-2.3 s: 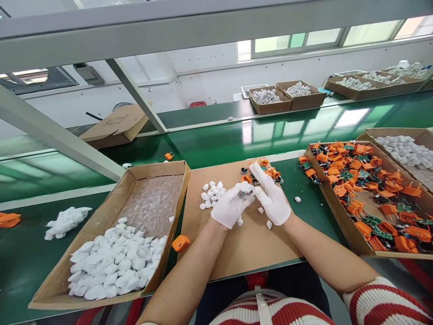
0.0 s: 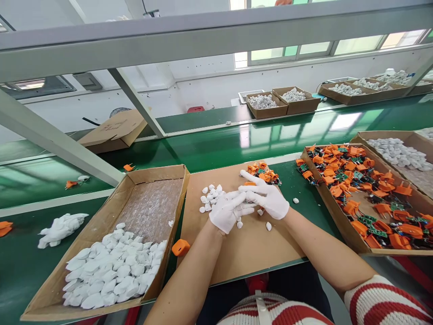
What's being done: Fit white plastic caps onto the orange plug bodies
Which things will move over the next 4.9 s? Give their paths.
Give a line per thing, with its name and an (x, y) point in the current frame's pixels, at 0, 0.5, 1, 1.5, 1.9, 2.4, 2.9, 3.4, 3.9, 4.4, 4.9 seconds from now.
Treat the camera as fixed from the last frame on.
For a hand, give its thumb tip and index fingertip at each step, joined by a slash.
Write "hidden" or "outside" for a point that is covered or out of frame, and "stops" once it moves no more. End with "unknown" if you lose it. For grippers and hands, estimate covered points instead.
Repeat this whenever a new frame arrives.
orange plug body with circuit board: (249, 185) (250, 185) (246, 184) (242, 184) (239, 183) (239, 186) (238, 186) (239, 184) (239, 186) hidden hidden
left hand: (249, 194)/(253, 194) (251, 195)/(252, 195) (249, 192)/(253, 190) (240, 188)/(253, 189) (254, 196)/(250, 184) (256, 200)/(252, 187) (255, 198)/(250, 188) (250, 198)/(248, 186) (253, 199)/(249, 188) (245, 189)/(250, 192) (248, 193)/(249, 200)
right hand: (249, 195)/(239, 187) (240, 207)/(236, 193) (238, 204)/(241, 177) (247, 195)/(241, 187) (246, 197)/(244, 180) (246, 191)/(244, 179) (250, 191)/(242, 178) (245, 203)/(245, 172) (250, 189)/(241, 178) (244, 198)/(239, 181) (240, 207)/(235, 188)

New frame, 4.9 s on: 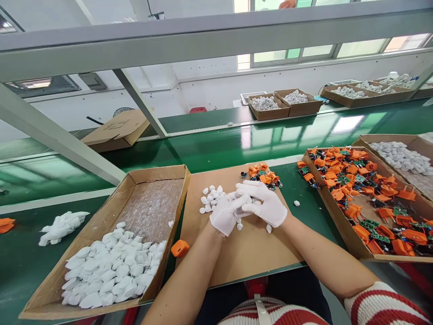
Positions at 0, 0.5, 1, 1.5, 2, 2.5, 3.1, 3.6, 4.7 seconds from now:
left hand: (248, 195)/(250, 202) (248, 192)/(253, 194) (250, 194)/(249, 200) (246, 195)/(249, 202) (249, 192)/(248, 203) (244, 187)/(250, 193) (245, 191)/(251, 186) (250, 194)/(252, 183) (218, 180)/(220, 177)
right hand: (240, 209)/(235, 189) (235, 209)/(239, 178) (242, 204)/(238, 191) (242, 204)/(239, 188) (240, 209)/(236, 190) (245, 198)/(237, 195) (244, 197)/(241, 180) (242, 202)/(239, 180) (265, 176)/(262, 171)

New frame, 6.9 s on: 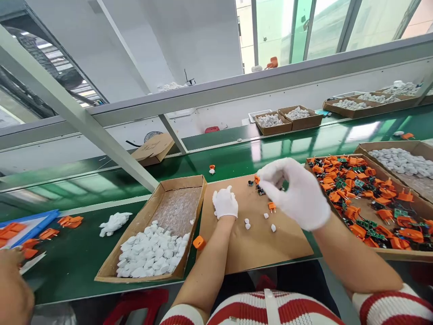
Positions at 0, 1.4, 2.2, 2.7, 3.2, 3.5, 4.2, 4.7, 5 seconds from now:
orange plug body with circuit board: hidden hidden hidden hidden (260, 187) (261, 187) (241, 188) (240, 189) (243, 192)
left hand: (231, 194)/(231, 187) (223, 186)/(225, 184) (238, 190)/(244, 192) (239, 192)/(244, 192) unknown

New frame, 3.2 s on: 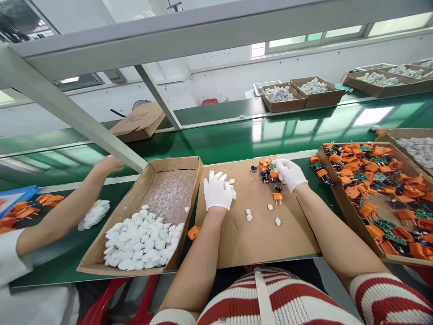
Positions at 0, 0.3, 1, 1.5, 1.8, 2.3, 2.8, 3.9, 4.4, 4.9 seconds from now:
orange plug body with circuit board: (266, 175) (266, 175) (244, 177) (243, 178) (247, 182) (251, 182) (250, 183) (252, 190) hidden hidden
right hand: (273, 161)/(270, 165) (265, 180)/(267, 180) (258, 183)/(251, 167) (262, 168)/(262, 161) (262, 169)/(260, 168) (258, 176)/(254, 168) (254, 182)/(247, 177) (252, 184)/(246, 180) (250, 189)/(242, 176) (246, 193)/(242, 178)

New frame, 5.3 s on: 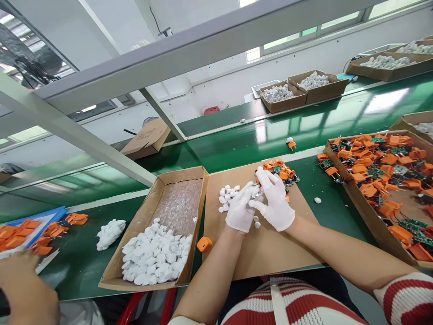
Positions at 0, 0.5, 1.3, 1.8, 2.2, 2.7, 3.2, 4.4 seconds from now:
white plastic cap: (254, 190) (255, 192) (260, 195) (257, 193) (255, 194) (256, 196) (257, 197) (258, 199)
left hand: (250, 189)/(254, 184) (250, 190)/(253, 191) (253, 195)/(258, 190) (253, 195)/(257, 193) stops
right hand: (250, 200)/(252, 174) (251, 196)/(248, 182) (256, 195)/(248, 182) (253, 199)/(248, 181) (252, 202)/(247, 181) (258, 191)/(249, 184) (249, 200)/(252, 174) (247, 205)/(244, 188)

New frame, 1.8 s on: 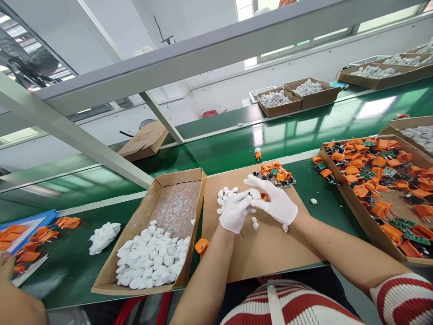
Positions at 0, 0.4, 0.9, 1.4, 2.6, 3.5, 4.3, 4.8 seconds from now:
orange plug body with circuit board: (264, 196) (263, 196) hidden hidden hidden (240, 180) (232, 163) (232, 163)
white plastic cap: (255, 193) (254, 194) (254, 195) (255, 197) (256, 198) (243, 185) (236, 164) (225, 170)
left hand: (252, 195)/(255, 193) (251, 195)/(257, 195) (255, 195)/(260, 195) (253, 193)/(255, 196) (253, 196)/(257, 196) (245, 190)/(240, 185) (235, 155)/(233, 159) (241, 188)/(237, 191)
right hand: (252, 200)/(246, 182) (251, 202)/(245, 182) (256, 191)/(247, 185) (247, 201)/(250, 175) (246, 206)/(242, 190) (258, 189)/(258, 185) (268, 208)/(260, 202) (261, 189)/(257, 190)

